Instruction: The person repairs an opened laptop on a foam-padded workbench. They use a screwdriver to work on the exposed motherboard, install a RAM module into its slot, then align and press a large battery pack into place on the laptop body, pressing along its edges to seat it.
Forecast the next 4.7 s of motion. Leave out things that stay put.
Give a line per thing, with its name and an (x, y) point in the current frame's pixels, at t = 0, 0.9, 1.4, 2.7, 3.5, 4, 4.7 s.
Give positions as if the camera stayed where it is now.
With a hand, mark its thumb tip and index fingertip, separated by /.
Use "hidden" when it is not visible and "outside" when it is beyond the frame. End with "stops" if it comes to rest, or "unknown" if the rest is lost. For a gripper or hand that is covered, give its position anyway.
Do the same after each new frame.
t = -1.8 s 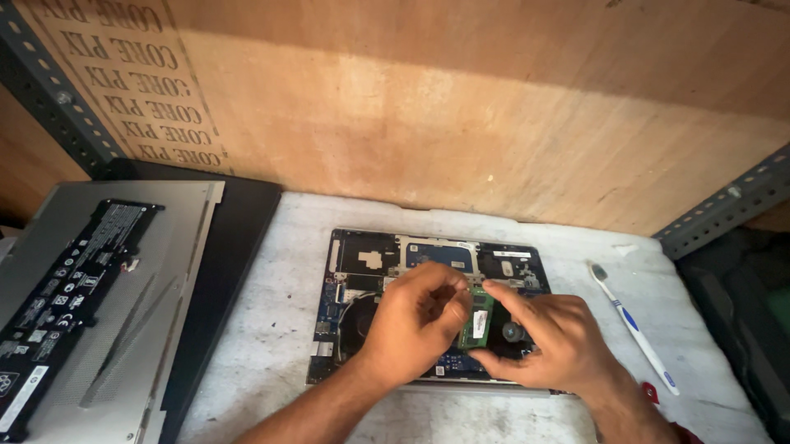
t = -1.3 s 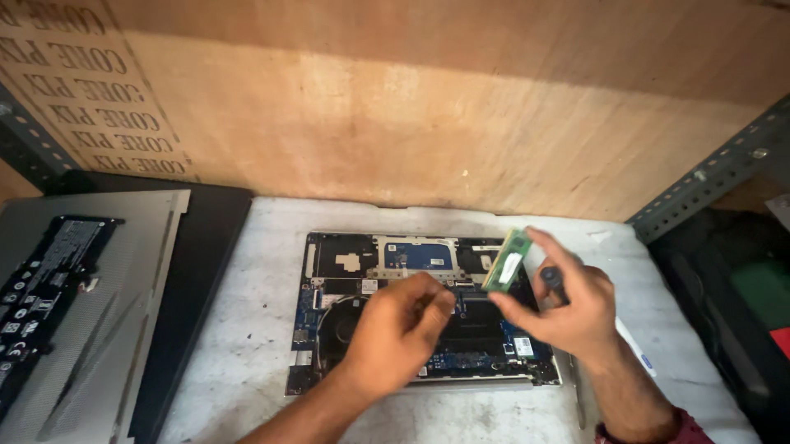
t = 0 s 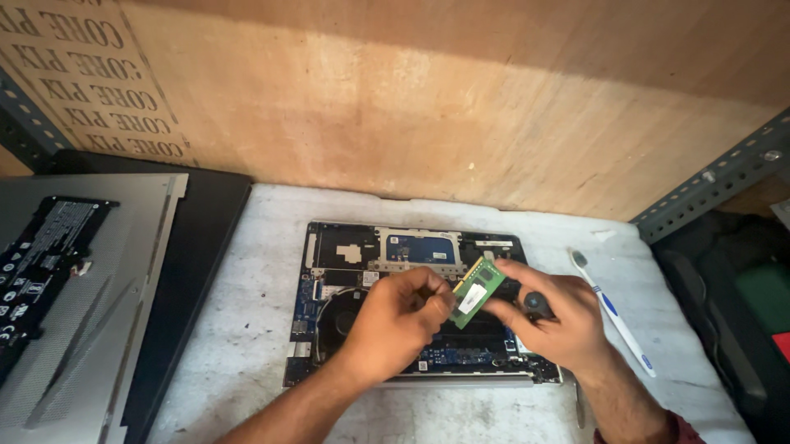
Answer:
green RAM module: (475, 292) (507, 302) (494, 288) (492, 295) (490, 310) stops
black screwdriver with blue ring: (538, 305) (538, 351) (522, 356) (529, 343) (534, 367) (605, 317) (626, 249)
left hand: (451, 300)/(449, 307) (444, 386)/(421, 307) (416, 353)/(416, 333) (416, 350)/(418, 326) (416, 343)/(424, 321) (432, 370)/(425, 313) (441, 372)/(421, 290)
right hand: (487, 306)/(502, 261) (519, 330)/(537, 337) (506, 328)/(525, 345) (518, 339)/(506, 316) (517, 363)/(508, 353) (565, 304)/(558, 301) (603, 241)/(625, 218)

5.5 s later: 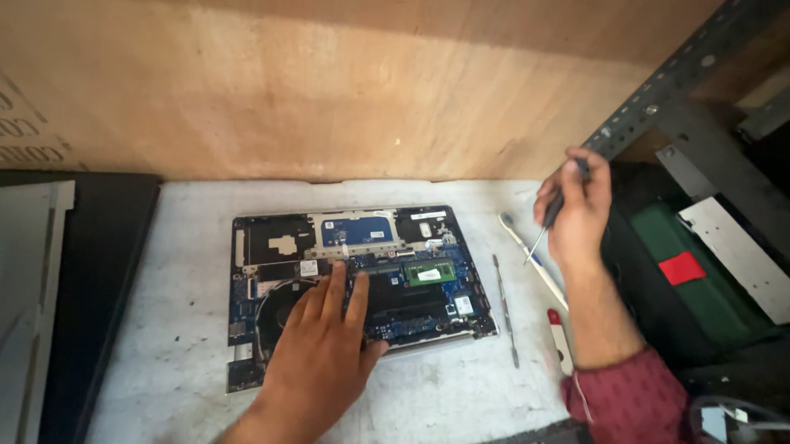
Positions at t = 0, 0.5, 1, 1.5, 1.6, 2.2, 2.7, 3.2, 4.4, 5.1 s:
black screwdriver with blue ring: (553, 210) (534, 242) (511, 281) (505, 278) (503, 277) (507, 275) (505, 278) (496, 289) (532, 261) (514, 262)
left hand: (381, 345)/(360, 270) (378, 365)/(355, 296) (379, 369)/(357, 307) (383, 372)/(355, 306) (382, 371)/(354, 306) (389, 366)/(359, 295) (387, 366)/(358, 302) (388, 369)/(359, 301) (389, 361)/(365, 291) (410, 297)/(390, 247)
right hand: (571, 164)/(569, 154) (567, 226)/(556, 205) (550, 279)/(537, 251) (526, 279)/(531, 244) (523, 277)/(531, 242) (531, 260)/(540, 229) (524, 277)/(531, 241) (505, 300)/(511, 258) (534, 227)/(529, 193) (512, 228)/(505, 201)

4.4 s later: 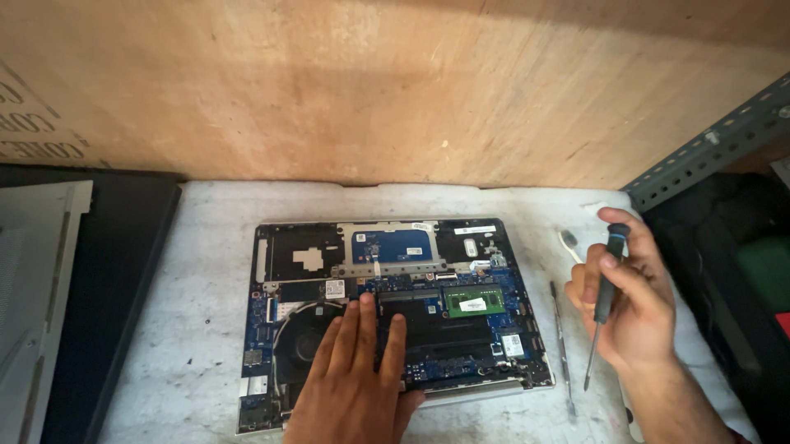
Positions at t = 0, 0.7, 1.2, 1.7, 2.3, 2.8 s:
black screwdriver with blue ring: (605, 300) (580, 298) (576, 300) (578, 298) (596, 276) (597, 277)
left hand: (421, 398)/(397, 314) (450, 331)/(429, 268) (464, 328)/(436, 270) (463, 326)/(443, 277) (390, 281)/(372, 248) (276, 256)/(257, 257)
right hand: (612, 259)/(607, 215) (581, 256)/(574, 221) (577, 259)/(570, 224) (579, 258)/(573, 223) (614, 239)/(619, 211) (593, 239)/(569, 221)

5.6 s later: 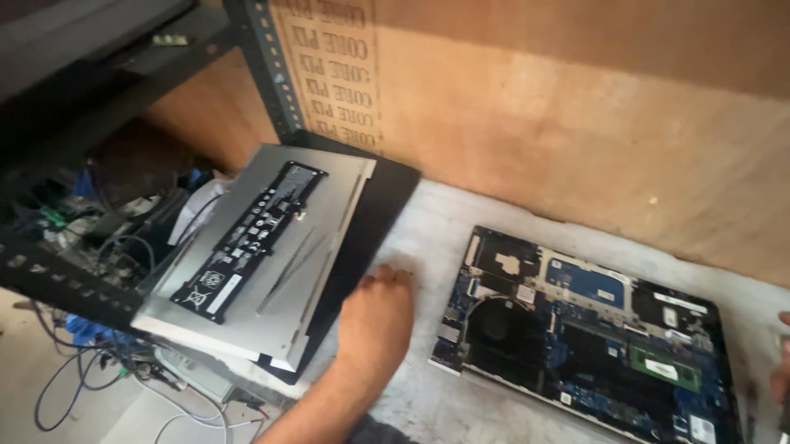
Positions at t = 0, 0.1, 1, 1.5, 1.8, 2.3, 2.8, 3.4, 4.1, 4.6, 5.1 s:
black screwdriver with blue ring: hidden (785, 412) hidden hidden hidden outside outside (763, 380) hidden hidden hidden
black laptop battery pack: (253, 237) (253, 237) (253, 237) (262, 226) (257, 236) (247, 199) (540, 255) (596, 264) (597, 269) (593, 288) (596, 288)
left hand: (392, 299)/(395, 294) (393, 294)/(393, 285) (403, 294)/(399, 281) (259, 272)/(220, 213) (264, 272)/(224, 208) (268, 241)/(234, 185) (552, 314)/(518, 223) (558, 300)/(600, 229) (560, 294)/(567, 214) (501, 228)/(501, 227) (485, 221)/(505, 229)

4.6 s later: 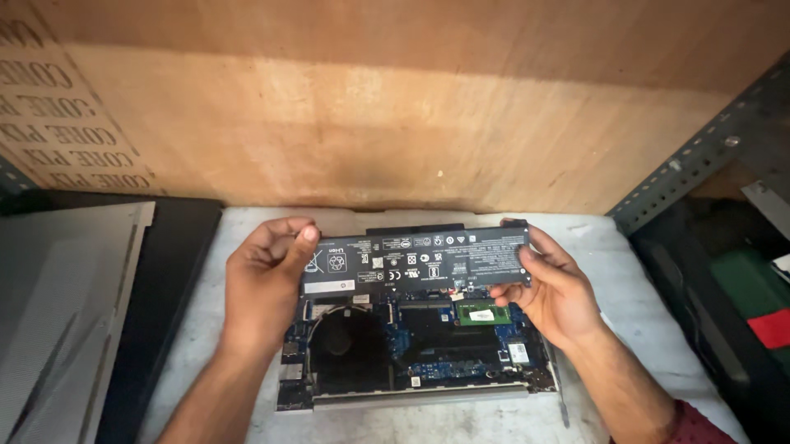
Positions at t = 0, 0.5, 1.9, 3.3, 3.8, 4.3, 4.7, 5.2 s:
black laptop battery pack: (413, 260) (414, 260) (512, 206) (403, 271) (399, 280) (399, 292) (400, 293) (399, 300)
opened laptop with exposed motherboard: (413, 318) (413, 318) (421, 306) (404, 344) (404, 344) (404, 344) (403, 340) (403, 324)
left hand: (312, 235)/(314, 233) (291, 234)/(317, 234) (320, 246)/(296, 226) (309, 247)/(309, 240) (333, 275)/(312, 268) (348, 333)/(328, 280) (346, 332)/(330, 276) (343, 346)/(329, 285)
right hand: (530, 252)/(506, 227) (531, 254)/(505, 224) (547, 226)/(541, 230) (523, 268)/(506, 240) (499, 293)/(496, 263) (496, 306)/(495, 292) (495, 306)/(503, 303) (490, 309)/(489, 282)

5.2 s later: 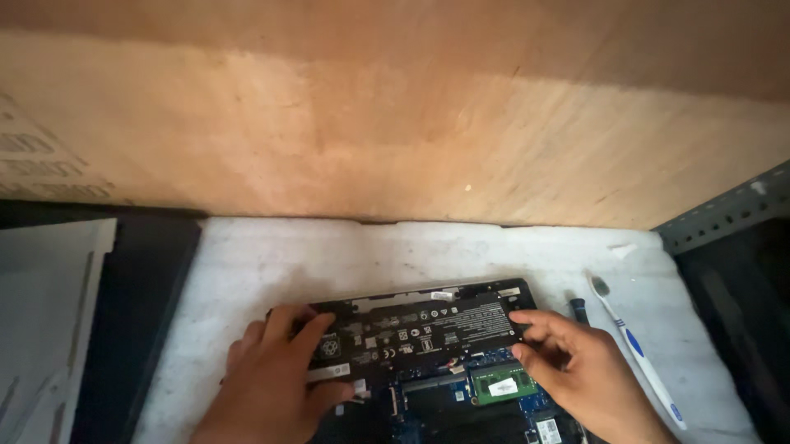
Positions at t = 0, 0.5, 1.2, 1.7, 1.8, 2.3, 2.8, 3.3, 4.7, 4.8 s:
opened laptop with exposed motherboard: (417, 395) (414, 381) (406, 376) stops
left hand: (344, 395)/(329, 316) (342, 400)/(326, 320) (319, 392)/(287, 303) (314, 382)/(279, 357) (312, 382)/(277, 360) (311, 386)/(279, 349) (309, 397)/(281, 347) (309, 389)/(285, 338) (319, 397)/(297, 321) (314, 402)/(296, 332)
right hand: (514, 355)/(514, 319) (513, 360)/(510, 320) (534, 364)/(529, 327) (530, 353)/(528, 313) (530, 356)/(526, 317) (525, 361)/(520, 317) (518, 359)/(522, 341) (519, 361)/(520, 345) (525, 359)/(531, 345) (523, 354)/(531, 340)

